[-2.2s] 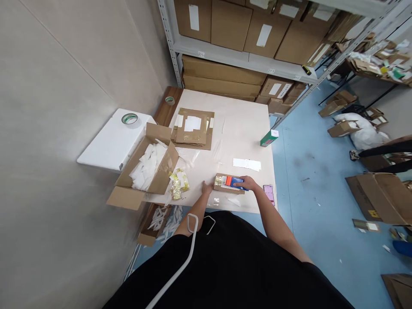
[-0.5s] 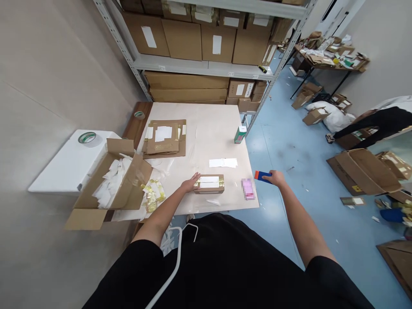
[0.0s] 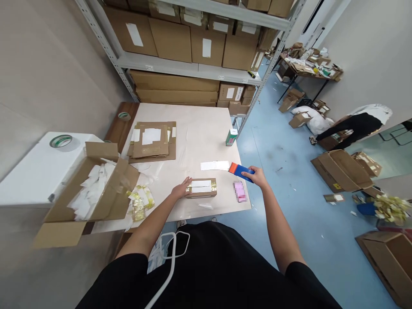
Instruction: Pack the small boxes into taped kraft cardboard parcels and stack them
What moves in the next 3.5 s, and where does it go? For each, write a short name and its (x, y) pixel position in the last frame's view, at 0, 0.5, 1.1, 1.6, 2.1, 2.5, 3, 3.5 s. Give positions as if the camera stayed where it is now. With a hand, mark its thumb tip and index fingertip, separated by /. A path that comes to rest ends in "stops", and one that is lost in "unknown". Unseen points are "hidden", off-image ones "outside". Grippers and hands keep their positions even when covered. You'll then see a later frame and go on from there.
blue and orange tape dispenser: (241, 171) (212, 165) (201, 182) (207, 188) (209, 187) (210, 188) (210, 186) (218, 186)
left hand: (191, 193)/(192, 178) (193, 194)/(189, 179) (193, 194)/(192, 194) (181, 184)/(191, 190) (183, 184)/(189, 188) (185, 184)/(186, 187) (169, 184)/(170, 188) (174, 186)/(172, 187)
right hand: (241, 172)/(248, 174) (214, 166)/(218, 168) (204, 189)/(204, 184) (211, 195)/(208, 189) (215, 194)/(212, 187) (216, 194)/(216, 189) (215, 188)/(217, 186) (216, 183)/(226, 185)

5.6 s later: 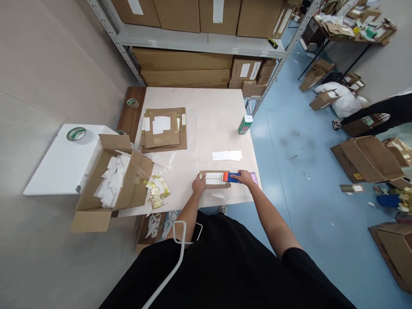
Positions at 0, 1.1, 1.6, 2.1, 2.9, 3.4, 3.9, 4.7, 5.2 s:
small kraft cardboard parcel: (214, 179) (196, 178) (182, 180) (193, 179) (209, 178) (194, 177) (186, 180) (206, 178) (207, 177)
blue and orange tape dispenser: (231, 177) (212, 176) (192, 175) (220, 176) (240, 180) (209, 179) (186, 177) (224, 177) (237, 178)
left hand: (204, 174)/(202, 175) (184, 173)/(182, 173) (181, 169)/(184, 170) unknown
right hand: (230, 175)/(237, 178) (214, 173)/(221, 176) (193, 171)/(203, 173) (220, 173)/(228, 175) (240, 177)/(248, 180) (212, 177)/(220, 181) (188, 177)/(198, 175) (224, 176)/(233, 176) (237, 177)/(244, 178)

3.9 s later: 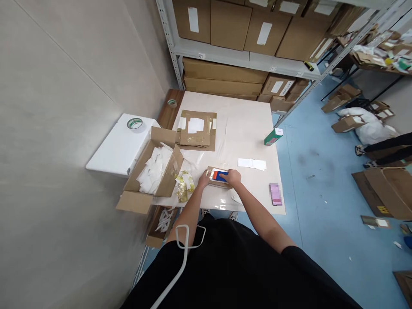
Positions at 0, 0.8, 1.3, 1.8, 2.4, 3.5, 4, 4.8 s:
small kraft cardboard parcel: (218, 179) (232, 180) (233, 179) (225, 178) (214, 175) hidden hidden (227, 176)
blue and orange tape dispenser: (220, 175) (252, 181) (264, 185) (245, 175) (216, 171) (254, 179) (257, 185) (256, 187)
left hand: (211, 171)/(210, 170) (223, 174)/(221, 173) (223, 173)/(220, 173) unknown
right hand: (220, 176)/(228, 176) (253, 180)/(261, 182) (265, 184)/(271, 187) (246, 173)/(253, 177) (216, 169)/(225, 168) (254, 178)/(261, 180) (258, 190)/(259, 187) (236, 173)/(240, 170)

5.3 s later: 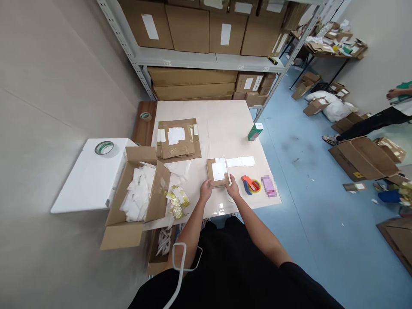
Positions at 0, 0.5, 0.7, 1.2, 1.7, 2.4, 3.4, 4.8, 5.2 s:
white adhesive label: (234, 162) (234, 162) (237, 160) (236, 161) (238, 172) (242, 172) (242, 163) (237, 156) (238, 157)
left hand: (212, 183)/(213, 179) (232, 165)/(233, 160) (235, 162)/(233, 157) (232, 165)/(230, 160) (235, 172)/(233, 166) (237, 178)/(234, 173) (243, 164)/(242, 164) (241, 156)/(237, 157) (242, 156)/(237, 156)
right hand: (226, 184)/(230, 174) (243, 166)/(244, 159) (244, 165)/(242, 159) (245, 170)/(241, 163) (247, 171)/(244, 166) (254, 169)/(251, 165) (250, 161)/(247, 162) (251, 166)/(249, 167) (251, 167)/(250, 168)

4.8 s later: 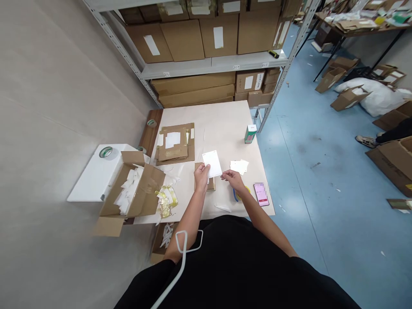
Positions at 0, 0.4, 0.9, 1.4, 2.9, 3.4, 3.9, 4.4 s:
white adhesive label: (212, 163) (213, 164) (218, 170) (217, 173) (209, 176) (131, 206) (74, 280) outside
label backing paper: hidden hidden hidden hidden hidden (182, 187) (124, 258) hidden
left hand: (210, 164)/(210, 164) (211, 164)/(210, 163) (219, 169)/(219, 167) (222, 172)/(222, 171) (207, 174)/(210, 175) (120, 216)/(131, 213) (54, 301)/(73, 287) outside
right hand: (223, 175)/(222, 175) (223, 175)/(223, 176) (224, 172)/(223, 174) (223, 172)/(222, 173) (211, 174)/(215, 177) (182, 189)/(188, 184) (119, 256)/(129, 248) (100, 267)/(111, 262)

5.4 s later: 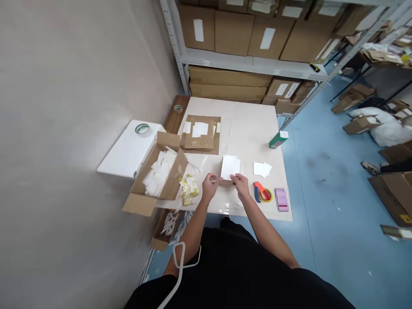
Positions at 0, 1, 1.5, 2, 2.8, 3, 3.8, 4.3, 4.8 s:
small kraft cardboard parcel: (229, 173) (229, 173) (229, 173) (230, 170) (216, 170) (216, 169) (203, 181) (136, 301) outside
left hand: (222, 178)/(217, 177) (229, 182)/(229, 182) (229, 180)/(228, 178) (233, 180)/(233, 171) (211, 179)/(209, 172) (212, 182)/(210, 171) (210, 200)/(204, 189) (173, 303)/(155, 304) outside
right hand: (230, 175)/(233, 179) (238, 181)/(239, 179) (237, 181)/(241, 182) (237, 183)/(236, 181) (217, 186)/(220, 177) (217, 186)/(221, 176) (218, 191)/(213, 182) (174, 288)/(164, 278) outside

